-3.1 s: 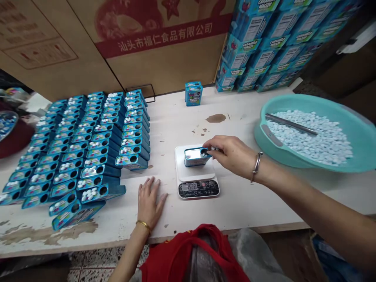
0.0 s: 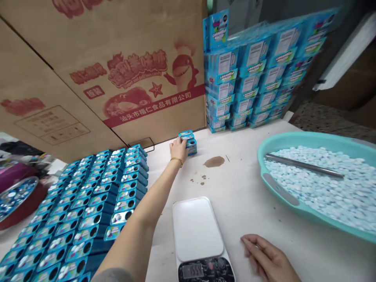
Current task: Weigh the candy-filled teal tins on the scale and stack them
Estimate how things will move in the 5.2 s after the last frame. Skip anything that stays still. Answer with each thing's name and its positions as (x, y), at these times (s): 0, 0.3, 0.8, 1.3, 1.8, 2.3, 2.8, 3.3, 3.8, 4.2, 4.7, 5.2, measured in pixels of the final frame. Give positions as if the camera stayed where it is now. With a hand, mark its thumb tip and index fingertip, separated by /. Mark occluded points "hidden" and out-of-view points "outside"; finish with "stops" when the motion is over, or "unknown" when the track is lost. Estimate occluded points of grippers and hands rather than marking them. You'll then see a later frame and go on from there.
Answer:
teal candy tin: (114, 233) (114, 233) (131, 253) (207, 233) (199, 234) stops
left hand: (189, 149)/(189, 141) (169, 191)/(169, 178) (138, 252)/(138, 249) (212, 238)/(209, 226) (168, 254)/(166, 250) (167, 254)/(166, 250) (167, 254)/(166, 239) (212, 258)/(202, 218) (176, 240)/(170, 216) (167, 231)/(166, 225) (166, 227)/(165, 224) (184, 249)/(172, 209)
right hand: (244, 240)/(242, 248) (252, 253)/(249, 250) (252, 262)/(251, 256) (254, 253)/(253, 251) (257, 255)/(255, 250) (245, 248)/(247, 244) (215, 233)/(212, 217) (221, 243)/(215, 224) (256, 247)/(253, 242) (252, 253)/(259, 260) (250, 252)/(257, 259) (246, 252)/(254, 262)

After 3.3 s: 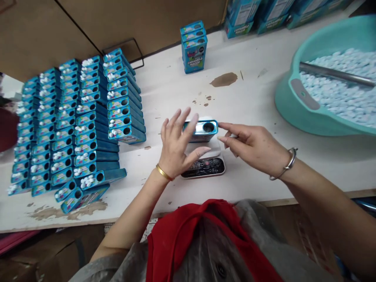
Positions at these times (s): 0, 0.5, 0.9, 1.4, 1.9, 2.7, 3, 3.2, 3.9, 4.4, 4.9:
teal candy tin: (201, 130) (201, 130) (201, 130) (201, 130) (201, 130) (192, 53) stops
teal candy tin: (125, 133) (125, 133) (125, 133) (125, 133) (125, 133) (125, 133) (125, 133) (128, 138) (201, 129) (196, 130) (196, 130)
left hand: (210, 149)/(202, 119) (173, 142)/(165, 125) (162, 143)/(160, 141) (160, 141)/(159, 140) (182, 146)/(168, 113) (192, 69)/(190, 51) (143, 130)/(131, 121) (130, 145)/(127, 143) (210, 136)/(206, 124) (159, 153)/(156, 151) (159, 153)/(158, 149)
right hand: (220, 137)/(214, 127) (247, 142)/(244, 139) (239, 148)/(242, 153) (238, 148)/(240, 153) (235, 147)/(237, 155) (235, 147)/(232, 153) (234, 154)/(234, 157) (233, 156)/(233, 158) (239, 151)/(238, 154) (238, 151)/(237, 153) (236, 152)/(237, 154)

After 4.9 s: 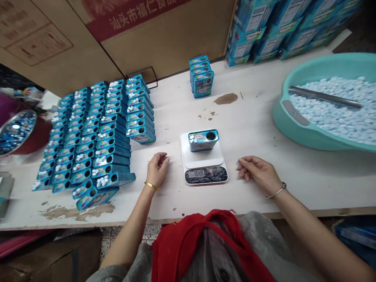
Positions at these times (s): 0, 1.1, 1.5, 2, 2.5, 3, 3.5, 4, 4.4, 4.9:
teal candy tin: (203, 140) (204, 137) (203, 85) stops
teal candy tin: (140, 133) (140, 133) (140, 133) (140, 133) (164, 133) (205, 139) (202, 141) stops
left hand: (168, 158)/(167, 155) (208, 140)/(206, 123) (203, 90)/(203, 79) (173, 115)/(164, 102) (167, 137)/(165, 137) (213, 143)/(208, 134) (170, 158)/(168, 155) (171, 154)/(170, 152) (193, 161)/(188, 139) (214, 147)/(213, 123)
right hand: (239, 160)/(240, 163) (238, 157)/(236, 162) (237, 153)/(234, 162) (238, 159)/(234, 165) (237, 160)/(237, 165) (241, 158)/(240, 162) (241, 161)/(239, 161) (233, 143)/(230, 142) (216, 128)/(205, 122) (237, 124)/(228, 117)

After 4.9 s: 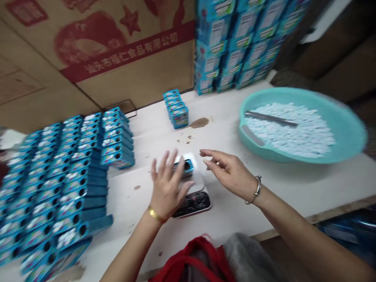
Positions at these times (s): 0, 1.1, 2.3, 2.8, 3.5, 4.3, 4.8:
teal candy tin: (184, 168) (184, 168) (184, 168) (184, 168) (180, 124) stops
teal candy tin: (116, 159) (116, 159) (116, 159) (116, 159) (116, 159) (120, 166) (187, 174)
handful of white candies: hidden hidden (184, 161) (185, 159) (224, 177) (209, 185) (228, 207)
left hand: (190, 182)/(185, 160) (152, 205)/(153, 197) (155, 204)/(156, 197) (155, 204)/(154, 196) (179, 128)/(177, 120) (123, 170)/(124, 170) (188, 177)/(187, 167)

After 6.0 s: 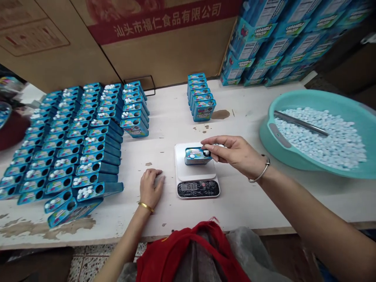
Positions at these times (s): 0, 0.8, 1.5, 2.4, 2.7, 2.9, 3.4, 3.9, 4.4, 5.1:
teal candy tin: (198, 155) (198, 155) (198, 155) (206, 111) (205, 115) stops
teal candy tin: (135, 125) (135, 125) (135, 125) (135, 125) (135, 125) (135, 126) (205, 154) (200, 156) (200, 156) (208, 135)
handful of white candies: (213, 149) (245, 169) (236, 183) (237, 180) (235, 185) (236, 186) (239, 186) (240, 180) (240, 152) (244, 152)
left hand: (163, 176)/(162, 174) (163, 176)/(163, 174) (203, 171)/(200, 152) (207, 117)/(208, 104) (148, 126)/(141, 116) (135, 134)/(135, 131) (205, 157)/(203, 156) (170, 167)/(165, 160) (164, 177)/(161, 173) (207, 141)/(207, 129)
right hand: (205, 146)/(201, 144) (241, 164)/(240, 158) (235, 173)/(229, 172) (236, 172)/(229, 169) (236, 177)/(228, 174) (234, 179)/(227, 174) (237, 178)/(232, 175) (237, 181)/(233, 176) (222, 157)/(220, 154) (234, 151)/(230, 152)

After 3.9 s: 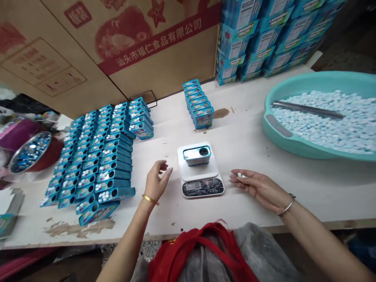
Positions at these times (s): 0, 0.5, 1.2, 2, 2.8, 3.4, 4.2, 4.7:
teal candy tin: (197, 155) (197, 155) (204, 135) (203, 126) stops
teal candy tin: (140, 129) (140, 129) (140, 129) (139, 128) (173, 160) (169, 164) stops
white digital scale: (200, 172) (200, 172) (200, 172) (197, 174) (179, 178) stops
handful of white candies: (241, 175) (227, 148) (236, 148) hidden hidden hidden (174, 154) (206, 169)
left hand: (172, 169)/(168, 163) (170, 179)/(167, 175) (202, 142)/(201, 130) (143, 132)/(140, 125) (173, 163)/(172, 163) (150, 190)/(150, 190) (152, 191)/(153, 190) (153, 191)/(153, 189)
right hand: (237, 176)/(234, 172) (211, 154)/(212, 152) (225, 148)/(226, 149) (210, 161)/(208, 165) (199, 166)/(199, 166) (210, 188)/(210, 185) (168, 162)/(163, 160) (195, 161)/(197, 161)

